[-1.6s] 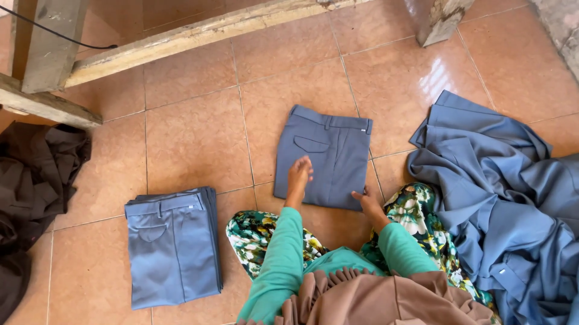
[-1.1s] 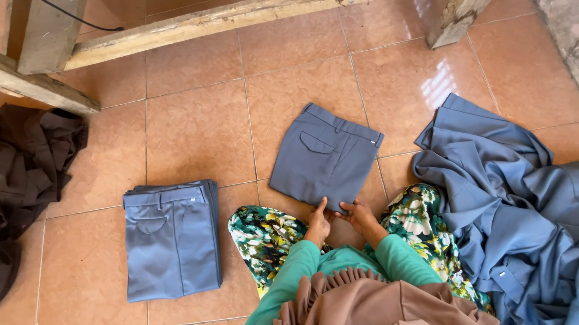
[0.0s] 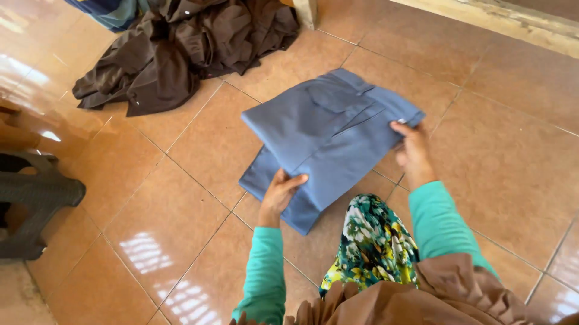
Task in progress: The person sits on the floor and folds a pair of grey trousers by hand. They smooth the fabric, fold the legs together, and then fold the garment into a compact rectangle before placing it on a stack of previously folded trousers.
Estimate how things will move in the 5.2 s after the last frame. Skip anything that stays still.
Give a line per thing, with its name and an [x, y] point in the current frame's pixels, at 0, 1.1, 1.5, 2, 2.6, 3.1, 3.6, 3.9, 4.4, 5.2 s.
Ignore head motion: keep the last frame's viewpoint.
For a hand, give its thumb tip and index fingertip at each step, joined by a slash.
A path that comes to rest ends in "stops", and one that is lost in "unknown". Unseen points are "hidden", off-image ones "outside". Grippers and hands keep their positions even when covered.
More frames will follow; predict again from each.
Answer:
folded grey-blue trousers: [330, 135] [344, 155] stops
left hand: [307, 179]/[301, 157] [274, 182]/[260, 176] [315, 168]/[303, 155] [377, 165]/[369, 146] [465, 199]/[461, 179] [577, 287]/outside outside outside outside outside
right hand: [388, 117]/[406, 106] [344, 148]/[352, 131] [326, 162]/[330, 142] [388, 167]/[401, 148] [476, 205]/[502, 193] outside outside outside outside outside

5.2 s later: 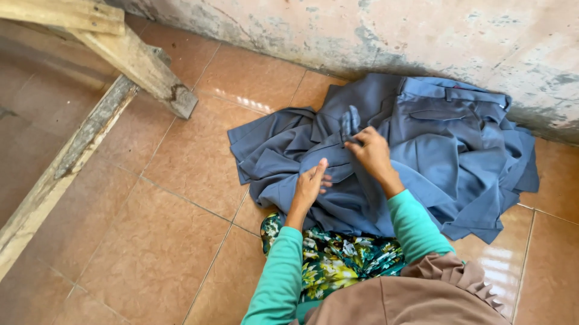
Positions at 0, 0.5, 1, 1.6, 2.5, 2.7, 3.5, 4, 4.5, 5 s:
grey-blue trousers: [362, 167] [329, 172] [310, 183] [263, 201] [231, 243] [219, 250] [174, 300] [153, 311] [116, 306] [172, 301]
left hand: [325, 160]/[329, 166] [275, 152]/[275, 163] [183, 238]/[197, 243] [160, 303]/[180, 304] [168, 312]/[192, 304] outside outside/[177, 319] outside outside outside
right hand: [346, 144]/[353, 141] [320, 198]/[323, 196] [283, 214]/[283, 213] [239, 245]/[235, 241] [209, 300]/[212, 299] [224, 282]/[227, 283] [185, 319]/[192, 318] [228, 258]/[223, 261] [185, 250]/[179, 260] [238, 249]/[238, 234]

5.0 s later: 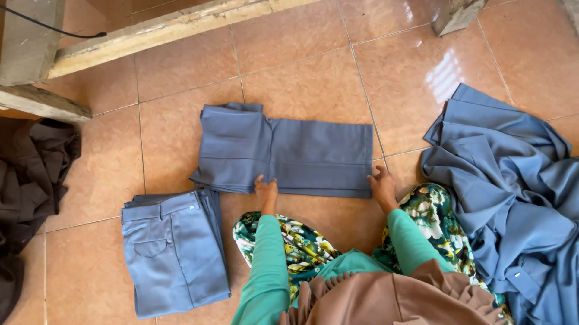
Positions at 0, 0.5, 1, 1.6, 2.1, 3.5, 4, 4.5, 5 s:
grey-blue trousers: [282, 153] [285, 155] [285, 159] [285, 159] [317, 156] [288, 159] [279, 161] [337, 164] [334, 170]
left hand: [275, 178]/[262, 175] [270, 181]/[262, 186] [264, 185]/[265, 190] [271, 186]/[267, 196] [300, 172]/[293, 167] [278, 170]/[275, 158] [274, 181]/[273, 170] [360, 212]/[370, 191] [359, 230]/[362, 230]
right hand: [369, 176]/[377, 166] [366, 178]/[371, 170] [367, 193]/[375, 183] [360, 183]/[377, 177] [410, 164]/[418, 145] [379, 178]/[400, 167] [361, 182]/[366, 180] [406, 147]/[412, 145] [340, 198]/[341, 182]

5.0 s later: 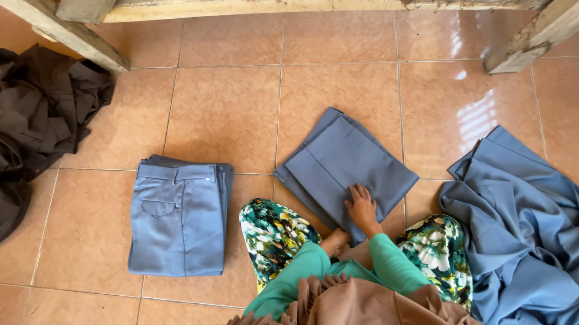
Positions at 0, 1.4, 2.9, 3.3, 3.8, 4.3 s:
grey-blue trousers: [346, 173] [351, 160] [351, 160] [347, 167] [336, 180] [333, 164]
left hand: [355, 239]/[357, 239] [329, 183]/[321, 167] [336, 189]/[317, 168] [311, 192]/[285, 180] [311, 198]/[309, 194] [361, 161]/[359, 150]
right hand: [346, 201]/[351, 187] [343, 178]/[346, 160] [373, 188]/[381, 173] [360, 205]/[373, 184] [370, 219]/[365, 193] [346, 204]/[356, 203]

